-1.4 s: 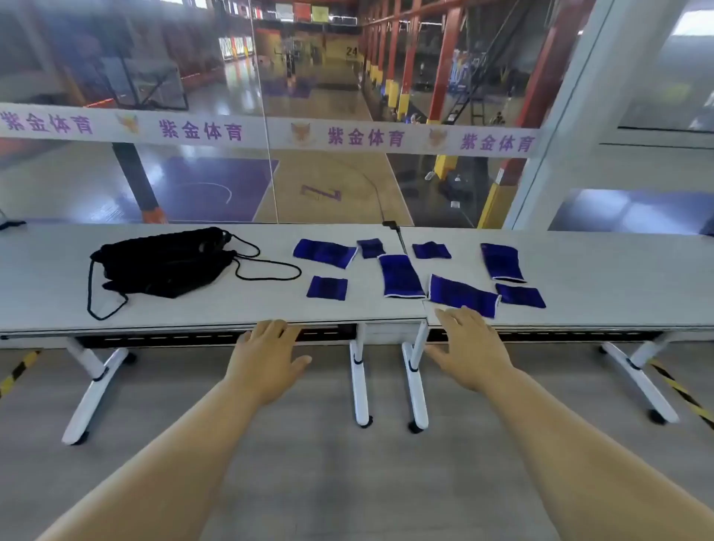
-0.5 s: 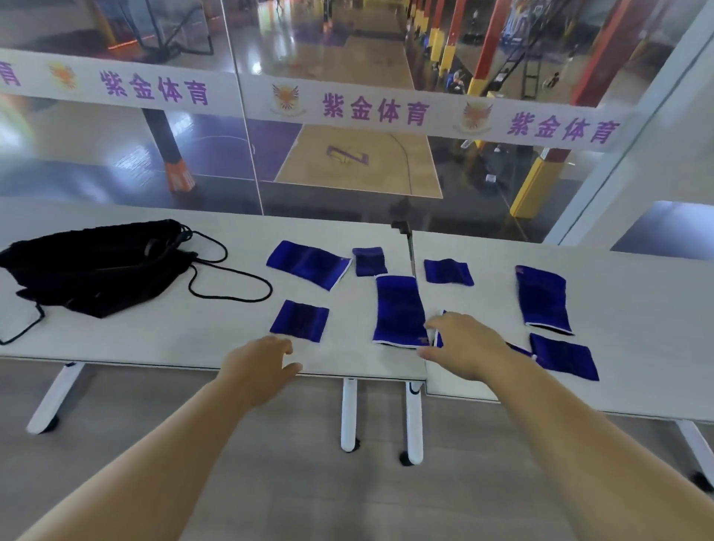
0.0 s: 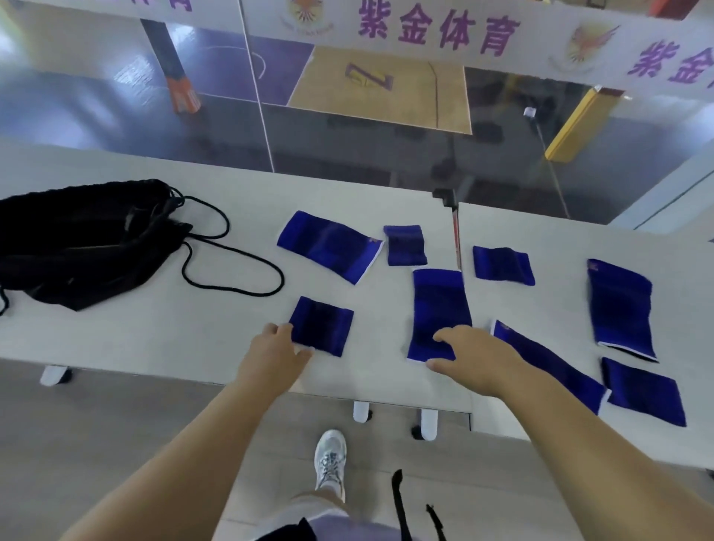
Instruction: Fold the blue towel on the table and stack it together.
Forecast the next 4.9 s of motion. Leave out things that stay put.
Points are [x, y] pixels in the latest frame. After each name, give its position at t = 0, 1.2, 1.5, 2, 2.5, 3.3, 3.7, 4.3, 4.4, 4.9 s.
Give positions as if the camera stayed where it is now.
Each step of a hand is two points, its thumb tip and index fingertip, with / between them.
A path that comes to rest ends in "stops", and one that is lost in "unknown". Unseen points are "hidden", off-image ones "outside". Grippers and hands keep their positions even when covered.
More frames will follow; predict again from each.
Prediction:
small blue towel: [321, 326] [453, 295] [492, 308] [452, 284] [371, 252] [376, 248] [422, 256] [431, 261] [432, 261] [433, 267]
small blue towel: [405, 245] [405, 245] [405, 245] [405, 245] [405, 245] [436, 226] [430, 252] [435, 252] [435, 252] [434, 259]
left hand: [309, 344]/[292, 328] [449, 276]/[452, 274] [490, 289]/[492, 286] [449, 264]/[452, 262] [363, 233]/[365, 238] [363, 232]/[368, 231] [402, 233]/[418, 238] [426, 244]/[423, 242] [428, 242]/[421, 242] [426, 270]/[426, 247]
right hand: [426, 357]/[432, 331] [529, 326]/[519, 312] [589, 332]/[582, 321] [546, 298]/[541, 293] [433, 244]/[437, 246] [445, 223]/[449, 220] [441, 247]/[444, 243] [447, 252]/[455, 250] [447, 254]/[455, 252] [441, 274]/[441, 244]

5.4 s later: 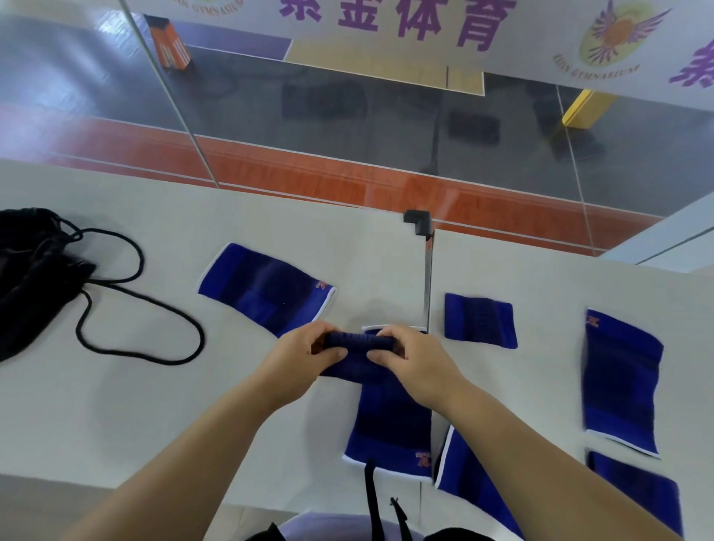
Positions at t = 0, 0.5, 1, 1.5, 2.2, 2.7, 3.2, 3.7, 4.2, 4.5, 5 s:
small blue towel: [357, 357] [288, 389] [286, 380] stops
small blue towel: [358, 351] [288, 386] [286, 379] stops
small blue towel: [481, 320] [481, 320] [481, 320] [481, 320] [494, 331] [559, 402] [547, 427] [537, 415] [527, 414] [538, 414] [551, 421]
small blue towel: [638, 491] [638, 491] [638, 491] [638, 491] [638, 491] [628, 496] [651, 514] [658, 457] [532, 412] [542, 413] [552, 417]
left hand: [342, 349]/[345, 346] [271, 377]/[271, 373] [301, 343]/[298, 339] [433, 325]/[425, 322] [486, 327]/[478, 319] [547, 396]/[548, 379] [539, 406]/[536, 405] [514, 397]/[528, 399] [517, 405]/[516, 403] [522, 399]/[514, 391] [530, 418]/[543, 401]
right hand: [368, 349]/[366, 342] [349, 361]/[355, 354] [376, 357]/[383, 348] [498, 401]/[505, 381] [589, 421]/[588, 412] [642, 503]/[644, 469] [658, 504]/[676, 508] [663, 459]/[666, 453] [531, 425]/[538, 423] [551, 415]/[562, 398] [554, 420]/[553, 405]

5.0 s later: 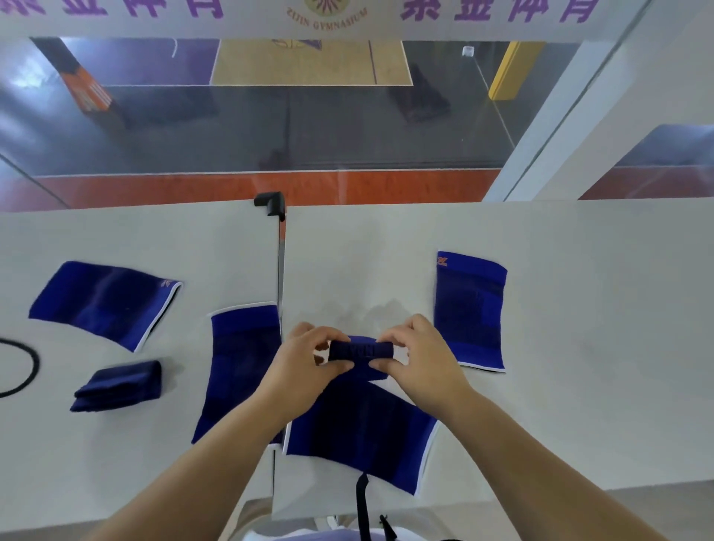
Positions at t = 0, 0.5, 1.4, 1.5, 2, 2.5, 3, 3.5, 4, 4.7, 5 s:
small blue towel: [360, 357] [233, 405] [112, 433] stops
small blue towel: [360, 354] [228, 404] [108, 432] stops
large blue towel with white trim: [106, 303] [106, 303] [106, 303] [106, 303] [106, 303] [128, 286] [156, 286] [246, 300] [222, 301] [247, 309] [251, 314]
large blue towel with white trim: [241, 368] [241, 368] [241, 368] [241, 368] [241, 368] [246, 373] [264, 331] [312, 286] [230, 288] [246, 304] [248, 309]
left hand: [348, 360]/[353, 341] [223, 403]/[227, 391] [104, 453]/[121, 439] [105, 449]/[116, 439] [110, 327]/[104, 305] [143, 318]/[137, 299] [162, 322]/[159, 300] [238, 317]/[240, 306] [213, 283]/[214, 278] [229, 304]/[213, 299] [224, 305]/[215, 309]
right hand: [370, 356]/[373, 343] [272, 376]/[278, 365] [194, 392]/[200, 382] [204, 390]/[212, 381] [248, 364]/[271, 334] [263, 355]/[285, 338] [286, 309]/[289, 306] [330, 261]/[324, 253] [255, 268]/[251, 258] [263, 286]/[269, 269] [264, 295]/[276, 286]

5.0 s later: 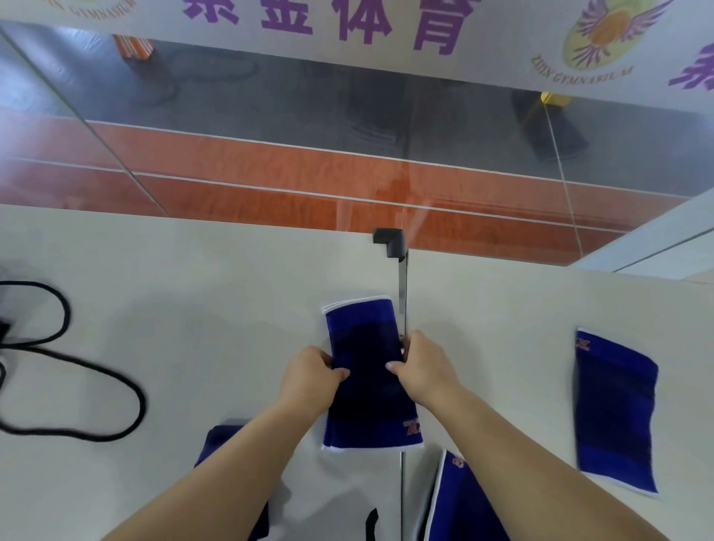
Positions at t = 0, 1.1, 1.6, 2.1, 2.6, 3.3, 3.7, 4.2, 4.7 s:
large blue towel with white trim: [369, 377] [347, 386] [289, 353] [263, 356] [238, 363] stops
large blue towel with white trim: [369, 373] [348, 373] [289, 344] [263, 350] [238, 357] stops
large blue towel with white trim: [464, 503] [464, 503] [464, 503] [464, 503] [464, 503] outside [500, 484] [509, 403] [516, 404]
large blue towel with white trim: [616, 409] [616, 409] [616, 409] [616, 409] [616, 409] [616, 409] [619, 397] [619, 389] [671, 481]
left hand: [345, 366]/[336, 369] [328, 355]/[323, 343] [270, 326]/[266, 300] [278, 365]/[282, 335] [320, 400]/[317, 378] [487, 515]/[488, 458] [483, 450]/[461, 439] [473, 416]/[460, 405] [496, 427]/[471, 399]
right hand: [387, 359]/[397, 346] [372, 348]/[377, 336] [350, 341]/[360, 330] [351, 355]/[358, 348] [400, 419]/[403, 408] [588, 480]/[586, 467] [604, 451]/[608, 406] [634, 455]/[612, 422] outside/[694, 455]

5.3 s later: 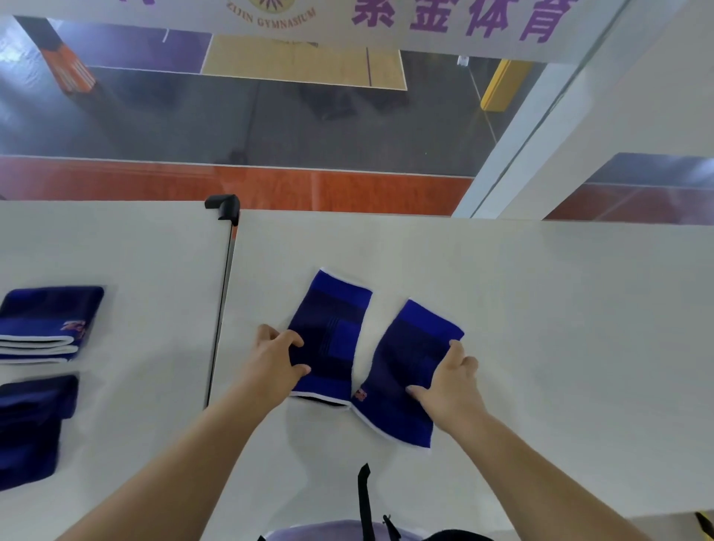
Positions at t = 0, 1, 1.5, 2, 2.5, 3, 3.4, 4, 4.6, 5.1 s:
large blue towel with white trim: [47, 323] [47, 323] [47, 323] [47, 323] [47, 323] [47, 323] [47, 323] [47, 323] [27, 322] [52, 339]
large blue towel with white trim: [47, 317] [47, 317] [47, 317] [47, 317] [47, 317] [47, 317] [47, 317] [47, 317] [27, 317] [51, 335]
large blue towel with white trim: [329, 337] [320, 360] [333, 352] [335, 357] [340, 338] [335, 359] [341, 389] [251, 335] [104, 322] [99, 329]
large blue towel with white trim: [406, 371] [360, 327] [332, 348] [334, 352] [337, 336] [331, 359] [334, 387] [219, 330] [34, 312] [44, 316]
left hand: [308, 363]/[300, 340] [318, 327]/[329, 299] [304, 350]/[304, 335] [305, 345]/[301, 347] [306, 347]/[317, 304] [304, 336]/[307, 330] [276, 383]/[273, 374] [104, 359]/[103, 352] outside outside
right hand: [406, 388]/[447, 342] [379, 326]/[393, 288] [365, 349]/[366, 345] [359, 351]/[363, 354] [361, 342]/[359, 298] [351, 344]/[355, 338] [348, 368]/[362, 366] [224, 310]/[225, 303] [47, 296]/[50, 276] [55, 312]/[70, 302]

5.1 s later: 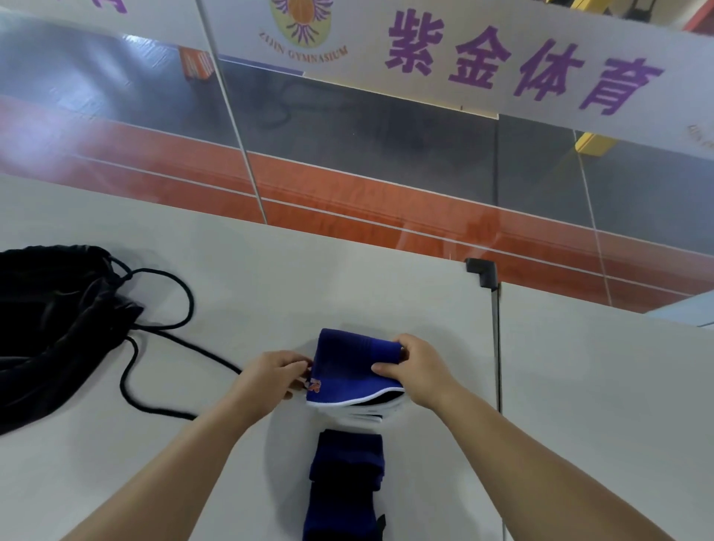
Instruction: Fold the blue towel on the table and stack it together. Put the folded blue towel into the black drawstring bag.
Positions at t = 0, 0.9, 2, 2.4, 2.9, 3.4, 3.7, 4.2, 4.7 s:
large blue towel with white trim: [353, 388] [379, 371] [41, 519] outside outside outside outside [4, 327] [4, 327]
large blue towel with white trim: [353, 384] [379, 369] [42, 514] outside outside outside outside [4, 325] [4, 325]
large blue towel with white trim: [355, 371] [377, 377] [42, 530] outside outside outside [6, 330] outside outside
large blue towel with white trim: [355, 367] [377, 377] [45, 533] outside outside outside [5, 330] outside outside
black drawstring bag: [56, 332] [56, 332] [56, 332] [56, 332] [69, 345] [55, 355] [36, 352] outside outside
left hand: [300, 368]/[318, 374] [324, 391]/[316, 374] outside outside outside outside outside outside [4, 490]/[24, 466]
right hand: [372, 368]/[383, 360] [398, 370]/[403, 352] [50, 507]/[30, 478] outside outside [23, 329]/[6, 293] [13, 333]/[10, 314] outside [119, 530]/[161, 465]

